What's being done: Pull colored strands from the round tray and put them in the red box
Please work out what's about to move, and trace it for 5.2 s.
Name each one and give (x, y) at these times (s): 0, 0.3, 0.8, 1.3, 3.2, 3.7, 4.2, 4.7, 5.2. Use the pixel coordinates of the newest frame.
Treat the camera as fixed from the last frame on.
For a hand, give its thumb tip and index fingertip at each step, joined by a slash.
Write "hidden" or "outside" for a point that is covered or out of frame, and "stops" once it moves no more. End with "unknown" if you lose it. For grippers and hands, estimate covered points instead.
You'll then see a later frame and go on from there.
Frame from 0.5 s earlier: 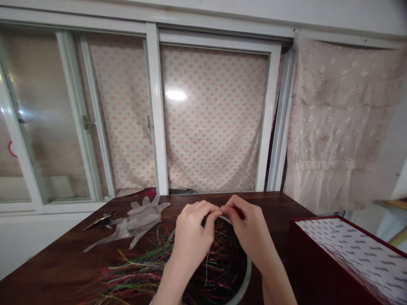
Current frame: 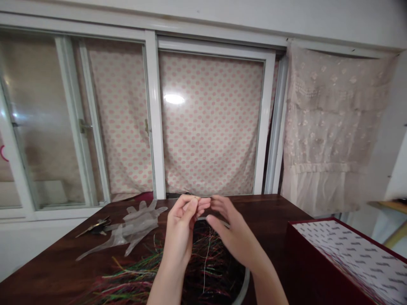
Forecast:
thin red strand: (198, 202) (194, 214) (183, 215) (184, 226) hidden hidden hidden hidden hidden
left hand: (201, 199)/(200, 202) (189, 197)/(187, 200) (159, 201)/(150, 198) (152, 203)/(145, 200) (170, 236)/(166, 232) (170, 233)/(167, 229) unknown
right hand: (210, 217)/(210, 200) (192, 222)/(193, 227) (194, 219)/(188, 229) (201, 233)/(198, 249) unknown

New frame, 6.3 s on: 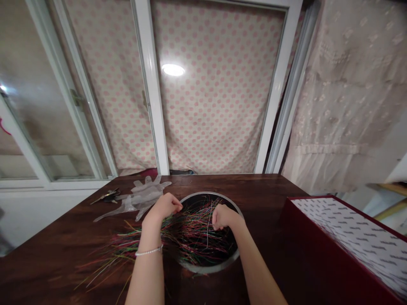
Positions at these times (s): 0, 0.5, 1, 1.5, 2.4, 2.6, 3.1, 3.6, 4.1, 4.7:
thin dark strand: (214, 216) (209, 205) (210, 194) (207, 170) (215, 184) (216, 184) (220, 185) (223, 185) (226, 185) (262, 174)
left hand: (181, 208)/(182, 212) (204, 208)/(213, 206) (206, 198)/(214, 201) (209, 179)/(212, 179) (217, 187)/(220, 188) (217, 187)/(221, 188) (220, 188)/(224, 189) (221, 190)/(227, 187) (219, 191)/(225, 190) (188, 195)/(191, 197)
right hand: (210, 224)/(213, 225) (211, 209)/(207, 210) (219, 194)/(210, 190) (234, 173)/(235, 169) (244, 176)/(242, 172) (240, 177)/(239, 173) (231, 180)/(234, 182) (230, 183)/(231, 184) (236, 179)/(237, 183) (264, 172)/(270, 174)

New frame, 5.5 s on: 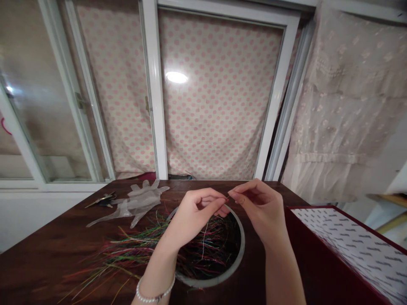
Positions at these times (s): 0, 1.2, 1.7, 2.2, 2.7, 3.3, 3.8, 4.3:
thin dark strand: (228, 196) (224, 196) (226, 197) (233, 207) (226, 195) (226, 194) (228, 194) (223, 195)
left hand: (226, 200)/(230, 205) (221, 199)/(225, 200) (221, 199)/(226, 201) (228, 208)/(239, 209) (222, 197)/(225, 199) (220, 199)/(226, 200) (222, 200)/(224, 202) (218, 200)/(224, 201)
right hand: (232, 193)/(236, 194) (231, 193)/(227, 195) (230, 193)/(227, 195) (237, 200)/(240, 206) (230, 198)/(232, 200) (229, 190)/(232, 201) (232, 189)/(237, 201) (233, 191)/(226, 192)

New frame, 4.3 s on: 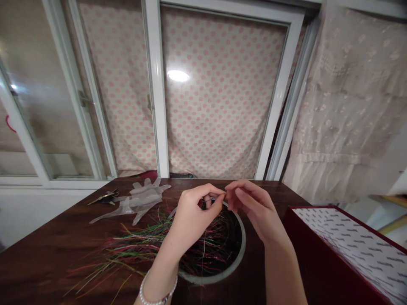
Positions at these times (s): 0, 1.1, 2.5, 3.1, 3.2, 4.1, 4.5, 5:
thin dark strand: (226, 193) (230, 192) (228, 191) (230, 192) (230, 192) (196, 185) (197, 185) (197, 188)
left hand: (220, 198)/(226, 200) (228, 199)/(232, 198) (225, 198)/(226, 194) (226, 198)/(230, 194) (227, 197)/(231, 195) (198, 174)/(197, 172) (197, 175)/(197, 174) (195, 176)/(195, 175)
right hand: (235, 190)/(228, 190) (232, 187)/(230, 185) (230, 187)/(231, 184) (235, 185)/(244, 186) (235, 185)/(245, 186) (198, 189)/(196, 205) (202, 189)/(204, 205) (202, 195)/(205, 205)

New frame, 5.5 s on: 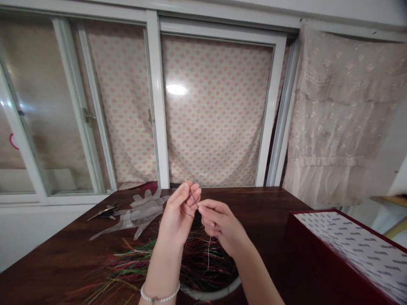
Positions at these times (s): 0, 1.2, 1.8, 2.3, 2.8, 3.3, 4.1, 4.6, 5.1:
thin dark strand: (194, 197) (215, 204) hidden hidden hidden hidden hidden hidden hidden
thin white strand: (209, 248) (209, 248) (209, 248) (209, 248) (209, 248) (209, 248) (209, 248) (204, 239) (200, 237)
left hand: (189, 187)/(188, 183) (188, 184)/(191, 179) (183, 225)/(182, 223) (200, 218)/(197, 214) (212, 221)/(209, 220) (197, 213)/(201, 215) (195, 217)/(198, 219) (198, 218)/(201, 219) (217, 217)/(217, 225)
right hand: (200, 208)/(197, 213) (226, 203)/(216, 210) unknown

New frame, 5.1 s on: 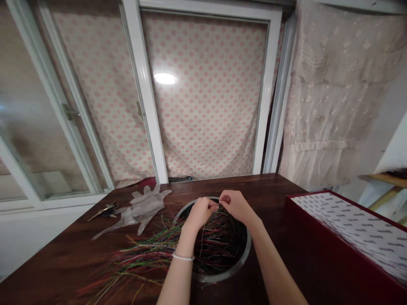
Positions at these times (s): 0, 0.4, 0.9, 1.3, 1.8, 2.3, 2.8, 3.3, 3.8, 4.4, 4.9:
thin white strand: (203, 230) (203, 230) (203, 229) (203, 224) (226, 192) (219, 181) (220, 180) (211, 201) (229, 195) (229, 193) (219, 180)
left hand: (218, 207)/(218, 214) (219, 198)/(223, 203) (221, 196)/(225, 197) (224, 201)/(230, 205) (225, 194)/(231, 194) (225, 189)/(230, 184) (222, 184)/(212, 190) (227, 187)/(216, 187) (233, 201)/(225, 198) (230, 197)/(220, 194) (221, 187)/(206, 191)
right hand: (223, 201)/(220, 204) (223, 191)/(219, 192) (225, 191)/(216, 188) (224, 196)/(212, 193) (230, 188)/(225, 188) (235, 181)/(235, 180) (236, 179)/(236, 179) (236, 181)/(236, 181) (230, 188)/(230, 185) (230, 186)/(230, 184) (227, 182)/(224, 180)

